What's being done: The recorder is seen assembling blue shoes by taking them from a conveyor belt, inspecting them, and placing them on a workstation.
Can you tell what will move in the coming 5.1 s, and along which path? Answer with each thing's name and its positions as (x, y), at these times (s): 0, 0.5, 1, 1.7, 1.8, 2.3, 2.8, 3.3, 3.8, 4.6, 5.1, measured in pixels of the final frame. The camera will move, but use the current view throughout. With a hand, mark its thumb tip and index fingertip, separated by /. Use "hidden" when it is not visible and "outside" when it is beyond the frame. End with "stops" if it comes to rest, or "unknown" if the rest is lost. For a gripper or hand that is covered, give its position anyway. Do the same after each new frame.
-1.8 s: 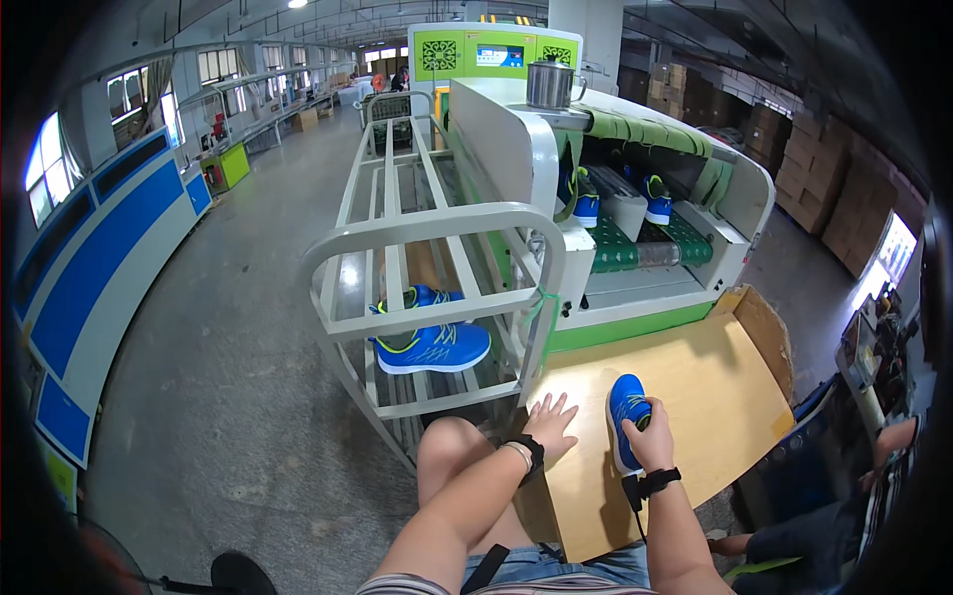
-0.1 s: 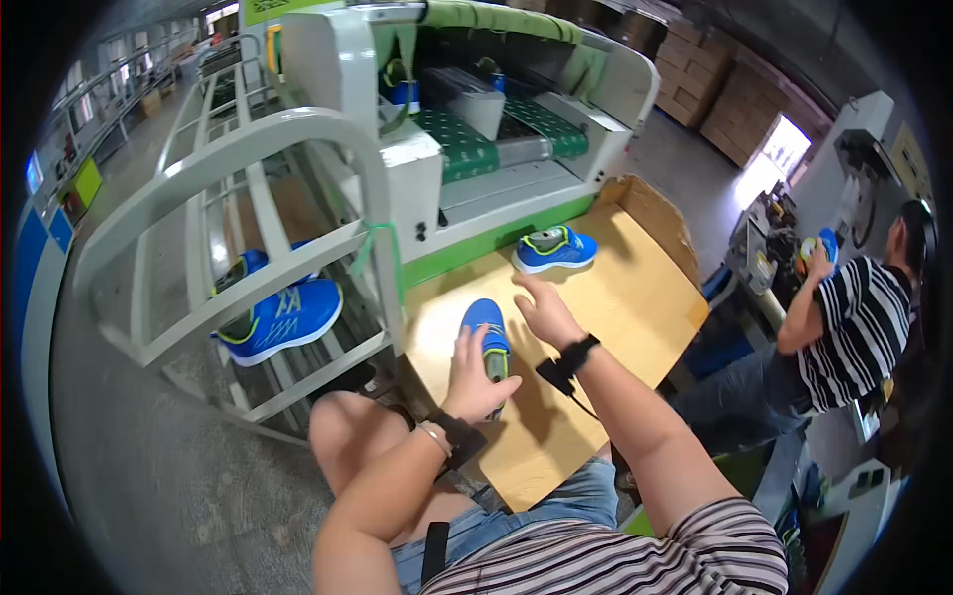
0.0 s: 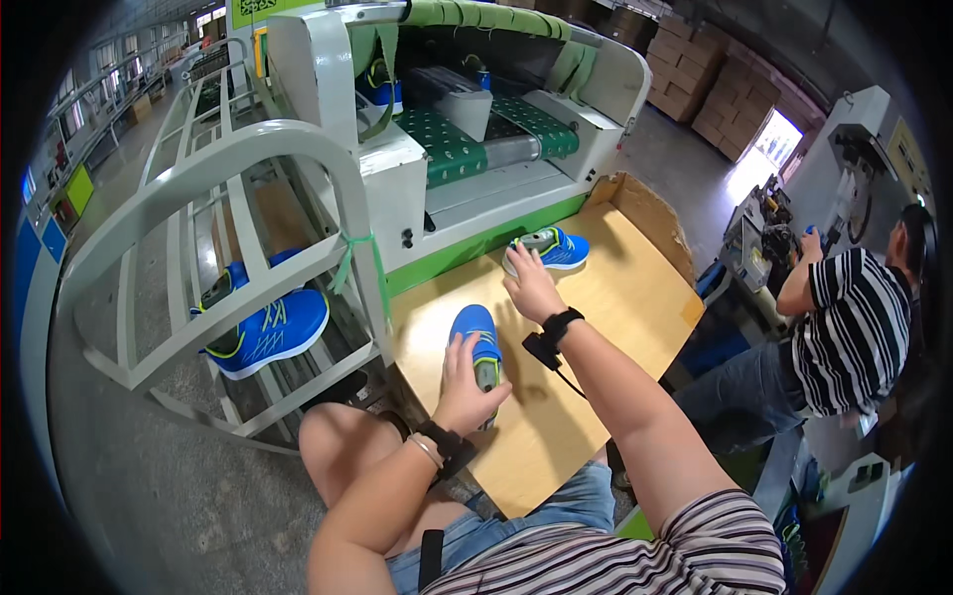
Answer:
blue sneaker with lime trim: (476, 357) (492, 341) (500, 357) (525, 333) (517, 333) (521, 314) (541, 303) (566, 295) (566, 295) (566, 295) (514, 320)
blue sneaker with lime trim: (551, 251) (553, 256) (554, 272) (478, 274) (473, 283) (488, 320) (488, 320) (492, 304) (516, 274) (488, 107) (488, 107)
blue sneaker with lime trim: hidden hidden hidden (605, 251) (605, 251) (605, 251) (619, 276) (581, 305) (611, 257) (607, 102) (607, 102)
left hand: (506, 386)/(474, 335) (501, 389)/(478, 342) (482, 369)/(457, 327) (465, 360)/(437, 320) (466, 359)/(438, 321) (465, 364)/(437, 324) (470, 367)/(442, 325) (503, 343)/(477, 292) (511, 276)/(469, 244) (503, 354)/(460, 296) (472, 380)/(438, 335)
right hand: (507, 280)/(511, 251) (523, 250)/(537, 245) (557, 285)/(555, 269) (478, 313)/(492, 281) (480, 319)/(498, 289) (523, 253)/(535, 234) (588, 261)/(620, 251) (560, 340)/(570, 302) (594, 287)/(601, 269) (511, 355)/(510, 305) (523, 360)/(529, 315)

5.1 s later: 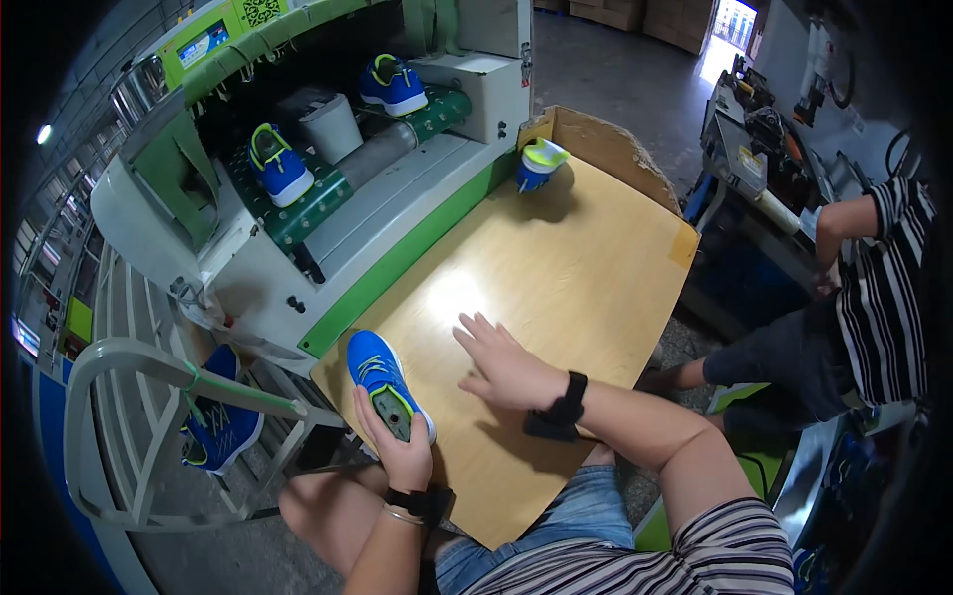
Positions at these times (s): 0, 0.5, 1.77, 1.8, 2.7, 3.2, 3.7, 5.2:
blue sneaker with lime trim: (541, 164) (569, 172) (430, 397) (436, 396) (435, 392) (432, 387) (433, 386) (353, 270)
blue sneaker with lime trim: hidden hidden hidden hidden (518, 302) (518, 302) (518, 302) (515, 257)
left hand: (414, 420)/(362, 388) (411, 433)/(359, 401) (409, 409)/(355, 380) (410, 408)/(357, 378) (412, 408)/(357, 379) (414, 410)/(358, 382) (459, 434)/(403, 410) (342, 300)/(304, 249)
right hand: (464, 385)/(460, 330) (551, 218)/(577, 177) (435, 409)/(457, 364) (436, 409)/(459, 363) (438, 411)/(459, 366) (439, 411)/(462, 364) (549, 267)/(581, 232) (540, 274)/(563, 236)

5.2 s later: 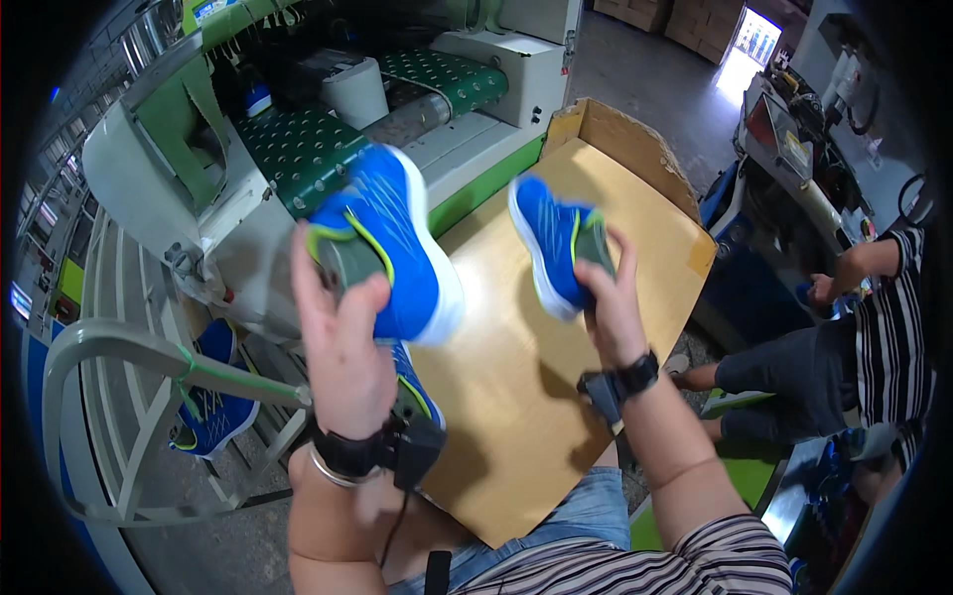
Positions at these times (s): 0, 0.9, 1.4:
blue sneaker with lime trim: (412, 390) (410, 375) (403, 371)
blue sneaker with lime trim: (384, 245) (298, 125) (298, 125)
blue sneaker with lime trim: (560, 245) (411, 54) (411, 54)
blue sneaker with lime trim: hidden (564, 172) (585, 207)
left hand: (374, 280)/(327, 217) (432, 410)/(367, 370) (447, 428)/(368, 378)
right hand: (578, 266)/(600, 228) (486, 244)/(485, 205) (558, 193)/(610, 184)

